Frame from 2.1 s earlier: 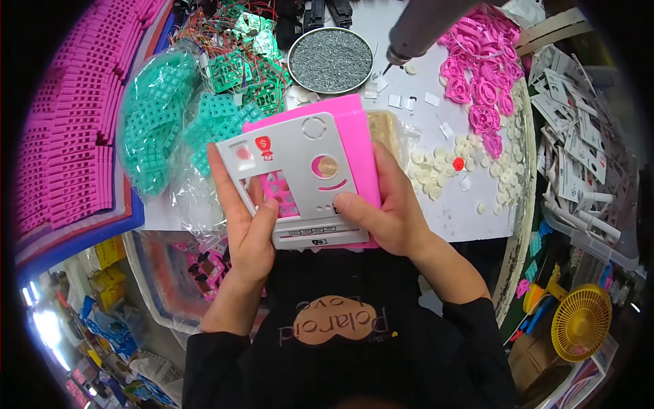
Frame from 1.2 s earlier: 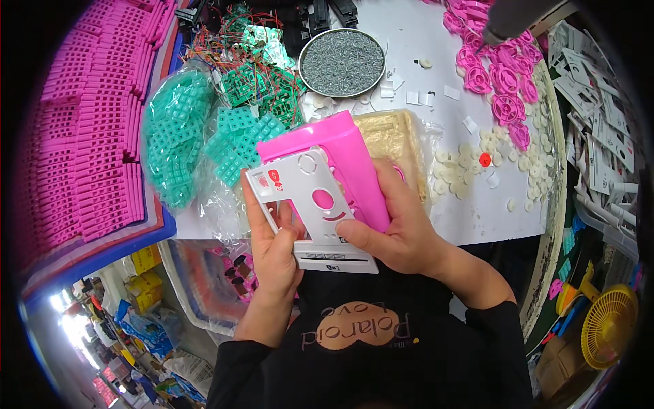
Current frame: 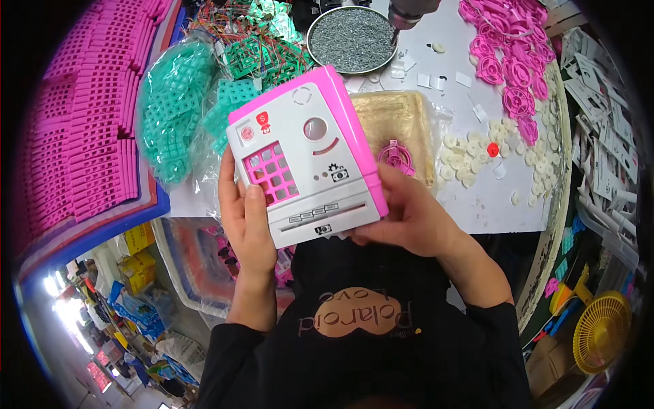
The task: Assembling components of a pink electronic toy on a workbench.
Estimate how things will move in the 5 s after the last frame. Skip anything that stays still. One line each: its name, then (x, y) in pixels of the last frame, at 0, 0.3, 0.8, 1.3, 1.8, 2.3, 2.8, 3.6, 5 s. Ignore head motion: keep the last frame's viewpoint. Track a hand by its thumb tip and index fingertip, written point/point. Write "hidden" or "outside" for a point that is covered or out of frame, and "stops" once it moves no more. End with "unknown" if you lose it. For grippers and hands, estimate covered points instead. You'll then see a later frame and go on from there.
pink plastic toy casing: (315, 151) (309, 144) (299, 154) (339, 176) (371, 148) (386, 120) (375, 158) (372, 146) (361, 149)
white printed faceplate: (299, 166) (294, 166) (284, 179) (332, 198) (357, 160) hidden hidden hidden hidden
left hand: (253, 184)/(234, 147) (251, 192)/(225, 150) (247, 211)/(212, 172) (245, 178)/(268, 157) (279, 147)/(305, 167) (306, 150)/(304, 134) (323, 166)/(333, 150) (373, 197)/(384, 180) (400, 207)/(405, 224)
right hand: (357, 232)/(340, 181) (363, 230)/(342, 195) (350, 246)/(342, 201) (378, 161)/(371, 136) (422, 123)/(411, 112) (427, 139)/(429, 101) (428, 189)/(405, 164) (460, 66)/(454, 52) (407, 206)/(395, 191)

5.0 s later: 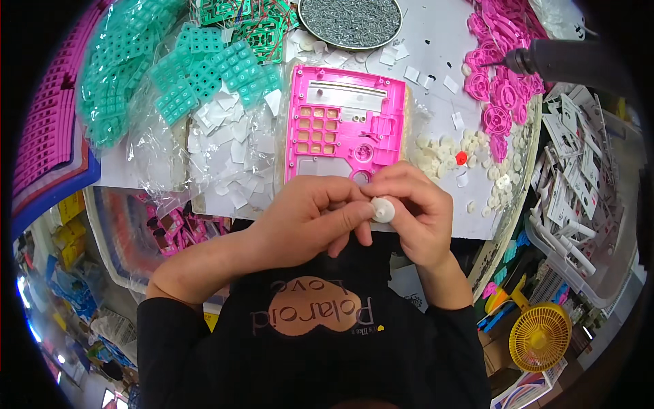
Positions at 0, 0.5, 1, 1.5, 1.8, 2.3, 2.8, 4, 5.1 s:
small white plastic disc: (382, 210) (366, 155) stops
dark grey electric screwdriver: (572, 63) (572, 63) (572, 63) (572, 63) (522, 48) (543, 239) (519, 208) (574, 80) hidden
teal rubber keypad: hidden hidden hidden hidden hidden hidden hidden (202, 47) (323, 144)
left hand: (371, 206)/(371, 224) (312, 172)/(320, 173) (317, 173)/(325, 174) (337, 16)/(336, 14) (355, 17)/(343, 18) (360, 188)/(363, 180) (358, 180)/(357, 158) (188, 41)/(185, 33) (264, 201)/(285, 192)
right hand: (377, 205)/(366, 186) (374, 147)/(385, 146) (372, 148)/(376, 142) unknown

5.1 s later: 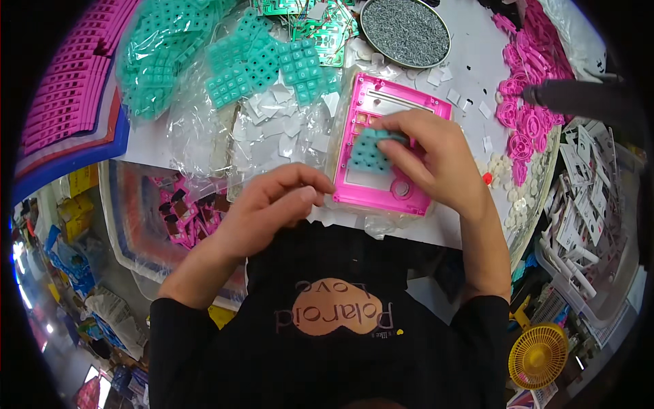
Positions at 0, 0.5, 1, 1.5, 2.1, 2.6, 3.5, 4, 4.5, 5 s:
teal rubber keypad: (374, 150) (371, 137) stops
brown-backed circuit board with wires: hidden hidden hidden hidden outside (222, 14) outside (278, 78) (249, 83) (281, 102)
left hand: (313, 197)/(331, 191) (380, 36)/(371, 32) outside (306, 51)/(276, 44) (308, 1)/outside (214, 55)/(216, 44) (91, 71)/(93, 27) (266, 91)/(286, 61) (230, 100)/(244, 71) (263, 111)/(278, 79)
right hand: (385, 146)/(381, 126) (386, 171)/(384, 137) (494, 165)/(502, 153) (446, 170)/(451, 161) outside (271, 9)/(280, 8) (373, 1)/outside (422, 147)/(450, 51) (403, 65)/(375, 64) (342, 92)/(344, 75)

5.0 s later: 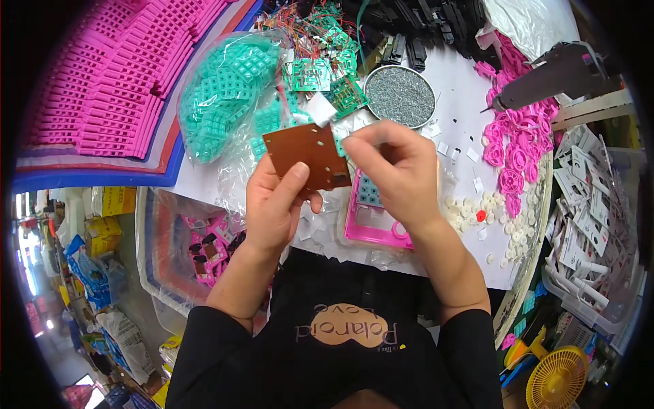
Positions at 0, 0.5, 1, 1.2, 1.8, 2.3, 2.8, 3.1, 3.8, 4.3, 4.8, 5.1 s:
brown-backed circuit board with wires: (307, 158) (296, 164) (293, 171) (302, 193) (282, 247) (281, 275) (277, 261) (281, 233) (275, 204) (309, 218) (377, 242) (382, 201)
left hand: (295, 164)/(304, 143) (283, 168)/(300, 138) (284, 179)/(306, 155) (289, 196)/(321, 179) (276, 255)/(302, 254) (295, 279)/(302, 280) (271, 266)/(291, 263) (275, 247)/(307, 244) (269, 220)/(294, 213) (301, 224)/(316, 212) (363, 271)/(372, 246) (354, 244)/(366, 218)
right hand: (345, 152)/(348, 140) (343, 155)/(343, 168) (386, 172)/(361, 183) (392, 218)/(382, 215) (420, 273)/(417, 256) (352, 288)/(344, 282) (341, 294)/(321, 273) (342, 282)/(333, 283) (324, 226)/(317, 241) (377, 296)/(370, 273) (397, 241)/(391, 227) (388, 193)/(379, 170)

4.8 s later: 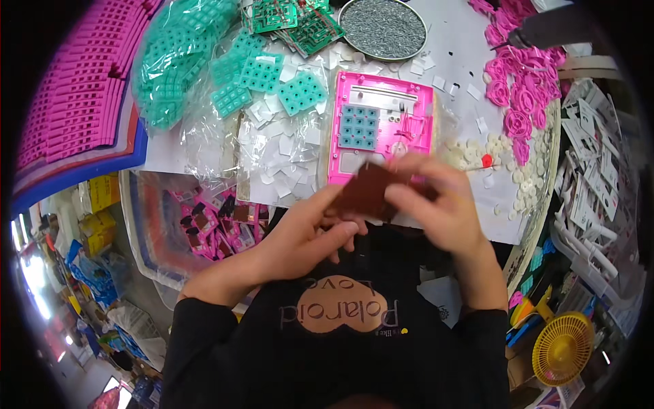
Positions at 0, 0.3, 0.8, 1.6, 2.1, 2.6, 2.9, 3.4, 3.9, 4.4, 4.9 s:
dark grey electric screwdriver: (557, 27) (557, 27) (557, 27) (557, 27) (557, 27) (557, 27) (557, 27) (573, 44) (560, 85) (515, 142) (525, 108)
brown-backed circuit board with wires: (369, 193) (365, 142) (368, 135) (364, 132) (362, 129) stops
left hand: (353, 229)/(362, 198) (339, 198)/(352, 165) (329, 194)/(343, 162) (330, 111)/(343, 90) (321, 129)/(337, 113) (331, 165)/(347, 149) (333, 170)/(351, 149) (387, 41)/(380, 37) (395, 111)/(391, 100) (375, 178)/(382, 167) (361, 151)/(349, 144)
right hand: (391, 191)/(382, 174) (376, 135)/(363, 108) (376, 124)/(370, 101) (378, 126)/(368, 103) (375, 119)/(369, 93) (382, 185)/(380, 140) (374, 190)/(372, 138) unknown

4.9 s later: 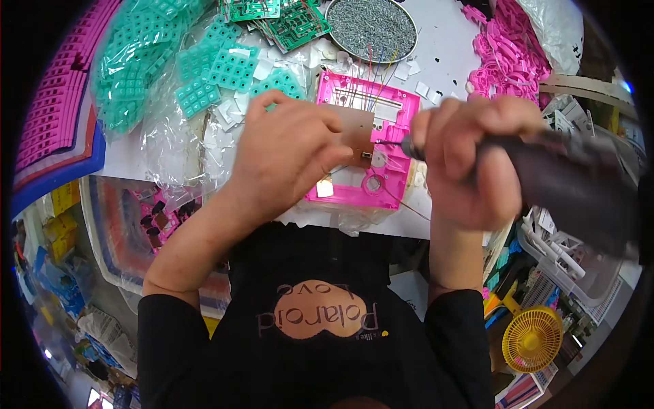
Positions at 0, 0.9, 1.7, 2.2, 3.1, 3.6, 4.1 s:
dark grey electric screwdriver: (552, 179) (544, 182) (496, 165) (471, 207) (471, 170) (472, 188) (459, 190)
left hand: (342, 163)/(330, 155) (348, 171)/(353, 163) (354, 31)/(349, 29) (345, 89)/(338, 82) (332, 171)/(331, 166) (332, 168)/(332, 160) (333, 167)/(333, 161)
right hand: (486, 168)/(487, 108) (520, 238)/(504, 155) (412, 169)/(410, 121) (337, 192)/(362, 158) (398, 169)/(392, 129) (384, 178)/(387, 135) (376, 179)/(387, 137)

